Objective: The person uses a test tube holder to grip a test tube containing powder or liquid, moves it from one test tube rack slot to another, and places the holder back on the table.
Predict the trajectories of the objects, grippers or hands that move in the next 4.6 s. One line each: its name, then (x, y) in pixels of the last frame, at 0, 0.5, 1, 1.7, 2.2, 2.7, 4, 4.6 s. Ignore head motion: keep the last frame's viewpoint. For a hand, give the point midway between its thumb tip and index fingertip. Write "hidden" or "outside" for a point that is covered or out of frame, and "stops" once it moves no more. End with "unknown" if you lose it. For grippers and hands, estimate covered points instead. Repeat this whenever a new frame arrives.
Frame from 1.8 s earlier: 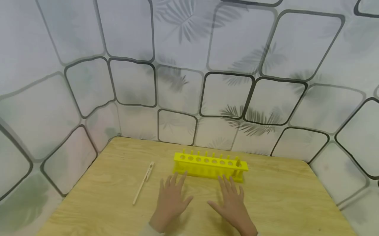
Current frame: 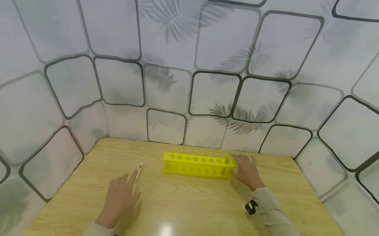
left hand: (138, 181) (139, 183) (140, 185) (139, 186) (135, 187) (134, 190) stops
right hand: (232, 162) (229, 164) (228, 164) (228, 165) (229, 165) (232, 165) (229, 166) (225, 167)

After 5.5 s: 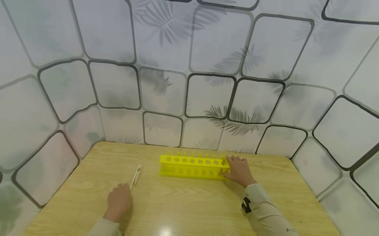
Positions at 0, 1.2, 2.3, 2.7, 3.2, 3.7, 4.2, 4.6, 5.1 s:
wooden test tube holder: (134, 180) (130, 178) (144, 169) (152, 168) (160, 166) (166, 160) (167, 160) (172, 160) (183, 159)
left hand: (127, 193) (125, 182) (142, 173) (151, 174) (157, 173) (163, 165) (164, 167) (168, 166) (180, 162)

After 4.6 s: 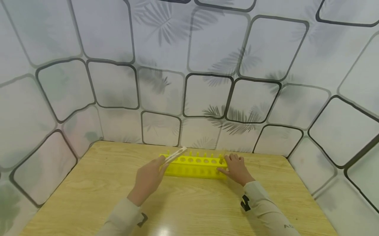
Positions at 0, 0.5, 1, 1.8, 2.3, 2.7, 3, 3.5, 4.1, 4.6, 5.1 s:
wooden test tube holder: (170, 159) (181, 157) (190, 156) (197, 151) (200, 149) (204, 151) (206, 151) (208, 151) (209, 152) stops
left hand: (166, 164) (178, 161) (186, 163) (192, 159) (196, 156) (199, 158) (200, 159) (203, 158) stops

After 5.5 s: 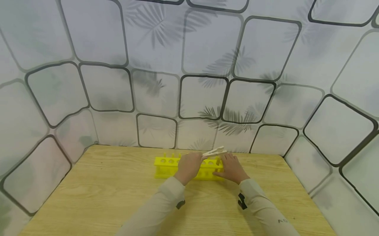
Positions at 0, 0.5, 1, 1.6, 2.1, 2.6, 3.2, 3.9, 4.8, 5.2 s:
wooden test tube holder: (208, 154) (208, 154) (209, 153) (210, 154) (209, 158) (209, 160) (208, 162) stops
left hand: (202, 160) (203, 161) (204, 159) (205, 161) (204, 164) (204, 166) (203, 167) stops

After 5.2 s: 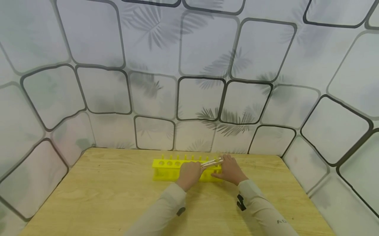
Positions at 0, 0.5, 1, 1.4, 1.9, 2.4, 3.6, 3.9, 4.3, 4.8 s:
wooden test tube holder: (206, 165) (206, 163) (206, 160) (206, 157) (207, 155) (205, 153) (199, 151) (198, 151) (196, 150) (194, 149)
glass test tube with yellowish contents: (217, 163) (217, 162) (218, 159) (218, 157) (218, 155) (217, 153) (210, 150) (209, 150) (209, 149) (206, 148)
left hand: (201, 170) (202, 168) (202, 165) (202, 162) (202, 160) (200, 159) (193, 158) (193, 158) (192, 156) (190, 156)

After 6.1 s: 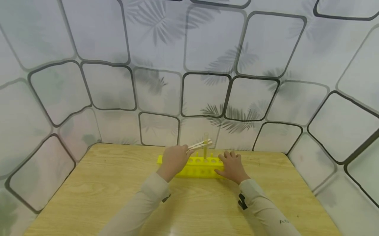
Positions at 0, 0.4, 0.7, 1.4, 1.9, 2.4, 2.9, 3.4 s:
wooden test tube holder: (194, 147) (194, 147) (191, 148) (185, 148) (181, 148) (179, 147) stops
glass test tube with yellowish contents: (205, 146) (205, 146) (203, 146) (197, 146) (194, 146) (191, 145) stops
left hand: (189, 154) (188, 154) (186, 154) (182, 153) (176, 155) stops

